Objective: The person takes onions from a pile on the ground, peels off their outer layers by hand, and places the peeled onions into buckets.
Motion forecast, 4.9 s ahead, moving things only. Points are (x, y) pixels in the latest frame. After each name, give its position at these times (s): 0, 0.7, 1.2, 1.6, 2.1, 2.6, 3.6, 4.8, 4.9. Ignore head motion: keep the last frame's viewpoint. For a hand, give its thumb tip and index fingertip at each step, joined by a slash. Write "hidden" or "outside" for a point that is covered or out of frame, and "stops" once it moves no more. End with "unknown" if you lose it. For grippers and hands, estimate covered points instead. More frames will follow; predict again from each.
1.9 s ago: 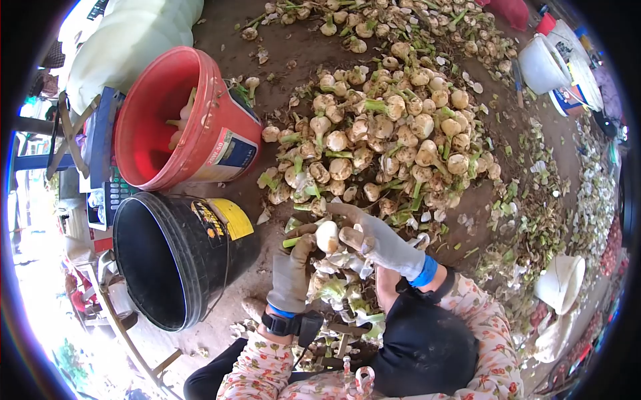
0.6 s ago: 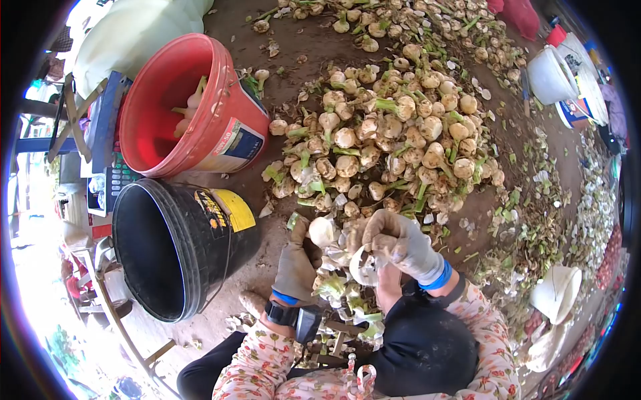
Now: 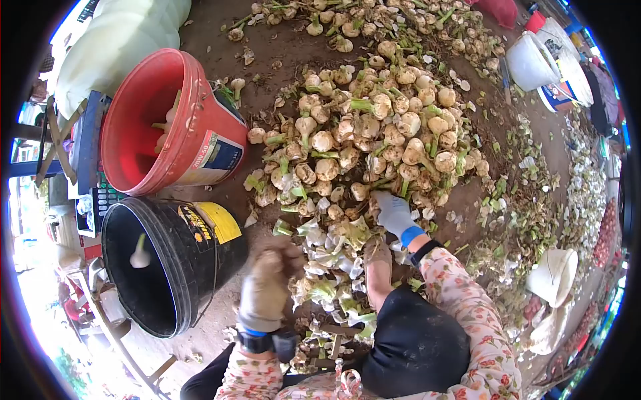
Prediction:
onion with green stem: (376, 207) (335, 241) (329, 235) (316, 238) (286, 252) (298, 238) hidden hidden hidden
onion with long green stem: (360, 191) (360, 191) (360, 191) (360, 191) (360, 191) (360, 191) (345, 209) (325, 245) (326, 249)
left hand: (275, 256)/(286, 240) (345, 255)/(329, 224) (303, 236)/(329, 226) (323, 238)/(316, 222) (331, 251)/(319, 233) (271, 239)/(295, 227) (316, 244)/(311, 232) (319, 242)/(320, 230) (320, 251)/(318, 238)
right hand: (377, 209)/(375, 193) (340, 232)/(339, 227) (344, 227)/(344, 217) (342, 246)/(338, 249) (360, 255)/(353, 244) (330, 265)/(324, 235) (354, 218)/(351, 198) (339, 235)/(334, 229) (345, 237)/(340, 234)

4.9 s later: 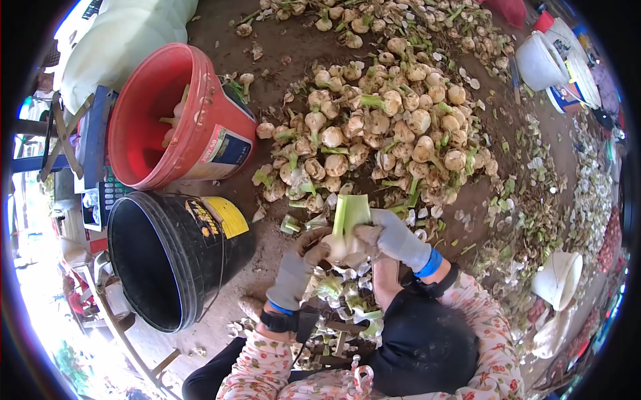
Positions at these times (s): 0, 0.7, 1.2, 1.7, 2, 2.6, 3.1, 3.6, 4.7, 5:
onion with long green stem: (335, 246) (305, 235) (99, 258) hidden hidden hidden hidden hidden hidden hidden
small onion with green stem: hidden hidden (364, 214) (337, 235) (339, 241) (336, 246) (332, 243) (328, 262) hidden hidden
small onion with short stem: (342, 208) (342, 208) (342, 208) (342, 208) (342, 208) (342, 208) (342, 208) (342, 208) (346, 212) (336, 243)
left hand: (329, 248)/(327, 234) (281, 230)/(301, 222) (152, 280)/(167, 238) (341, 252)/(328, 222) (345, 251)/(331, 227) (338, 253)/(331, 234) (337, 249)/(328, 231) (317, 259)/(322, 248) (265, 246)/(281, 234) (341, 254)/(328, 224)
right hand: (354, 234)/(349, 231) (364, 259)/(349, 253) (366, 218)/(361, 214) (353, 228)/(346, 215) (339, 230)/(337, 221) (351, 241)/(341, 230) (351, 239)/(349, 224) (355, 248)/(348, 228) (353, 215)/(347, 202) (348, 243)/(334, 227)

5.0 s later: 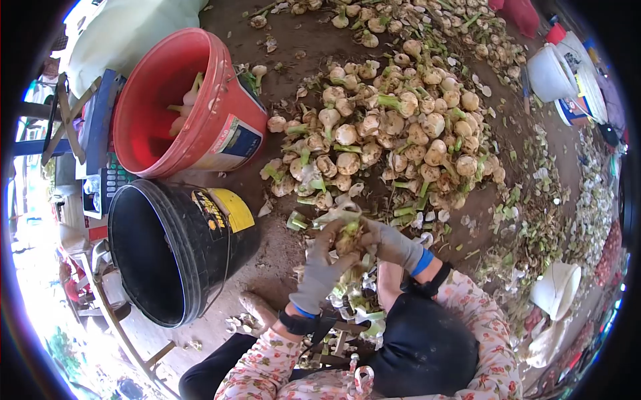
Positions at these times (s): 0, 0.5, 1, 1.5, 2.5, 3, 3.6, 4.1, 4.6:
small onion with short stem: (347, 242) (348, 245) (337, 253) (341, 235) (312, 245) (327, 251) (298, 246) (134, 260) hidden
left hand: (353, 254)/(341, 223) (361, 257)/(349, 227) (316, 238)/(343, 236) (323, 241)/(312, 229) (295, 238)/(313, 224) (317, 239)/(328, 234) (322, 246)/(319, 235) (172, 278)/(200, 224) (333, 206)/(314, 196)
right hand: (359, 242)/(345, 226) (351, 240)/(350, 222) (359, 252)/(352, 237) (358, 235)/(359, 224) (364, 271)/(342, 259) (341, 244)/(326, 224) (347, 285)/(345, 277) (366, 222)/(359, 200) (354, 251)/(355, 246)

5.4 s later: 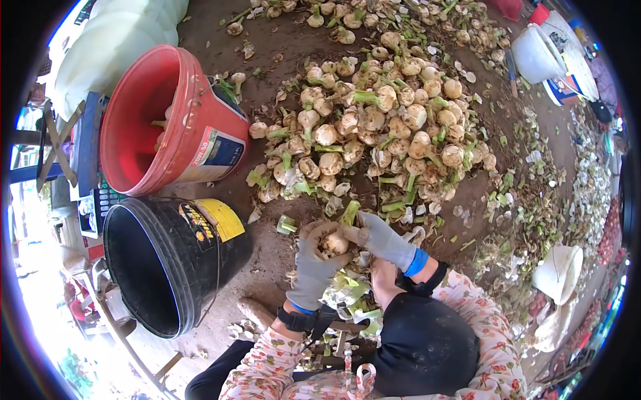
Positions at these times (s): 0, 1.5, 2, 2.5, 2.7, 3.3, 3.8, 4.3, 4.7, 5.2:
onion with green stalk: (335, 243) (296, 248) (282, 231) (135, 116) hidden hidden hidden hidden hidden hidden
large onion with thick stalk: (268, 190) (268, 190) (268, 190) (268, 190) (261, 177) (329, 235) (325, 241) (320, 241) (321, 222) (327, 248)
left hand: (348, 256)/(332, 225) (327, 245)/(319, 228) (255, 228)/(272, 219) (242, 176)/(229, 171) (266, 179)/(258, 171) (344, 256)/(312, 214) (323, 254)/(325, 222) (298, 228)/(327, 224) (309, 231)/(303, 215) (319, 264)/(327, 234)
right hand: (341, 230)/(337, 226) (349, 253)/(343, 255) (358, 258)/(347, 242) (348, 253)/(347, 249) (348, 255)/(345, 247) (348, 214)/(343, 213) (351, 233)/(343, 227) (345, 230)/(339, 214) (357, 222)/(349, 220) (369, 211)/(362, 207)

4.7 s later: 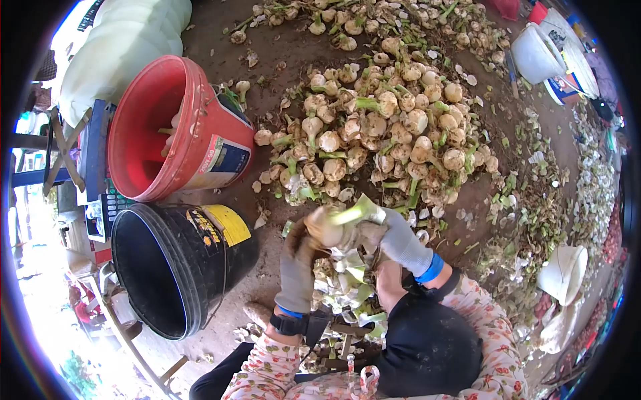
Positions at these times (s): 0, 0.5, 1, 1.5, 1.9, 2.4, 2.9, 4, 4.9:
large onion with thick stalk: (324, 227) (330, 252) (325, 240) (325, 249) (326, 251) (329, 233) (325, 245) (326, 245) (332, 247)
left hand: (312, 236)/(308, 220) (322, 267)/(331, 238) (336, 266)/(314, 217) (331, 267)/(315, 231) (327, 273)/(315, 228) (314, 240)/(321, 221) (303, 237)/(316, 227) (319, 242)/(319, 235) (325, 251)/(321, 239)
right hand: (359, 226)/(351, 224) (371, 215)/(365, 211) (345, 245)/(342, 216) (354, 229)/(354, 226) (354, 234)/(353, 227) (350, 244)/(347, 237) (390, 197)/(386, 193) (338, 247)/(336, 213) (356, 234)/(349, 202)

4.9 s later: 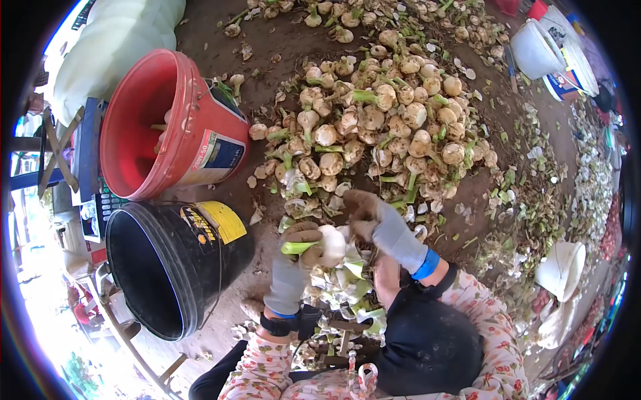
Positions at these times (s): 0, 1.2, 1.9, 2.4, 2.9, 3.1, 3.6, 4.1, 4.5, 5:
onion with long stalk: hidden (281, 195) (336, 237) (319, 237) (325, 231) (334, 240) (329, 259) (276, 249) (255, 238) (175, 269)
left hand: (323, 249)/(318, 236) (282, 221)/(274, 212) (344, 253)/(324, 221) (305, 233)/(333, 230) (332, 247)/(317, 219) (325, 247)/(324, 231) (321, 247)/(323, 238) (264, 230)/(285, 232) (228, 235)/(246, 225) (158, 291)/(172, 253)
right hand: (354, 230)/(346, 198) (329, 235)/(322, 214) (342, 223)/(337, 221) (343, 228)/(339, 231) (344, 242)/(335, 239) (352, 228)/(345, 235) (344, 253)/(342, 258) (338, 291)/(340, 289) (360, 281)/(359, 262) (331, 237)/(328, 228)

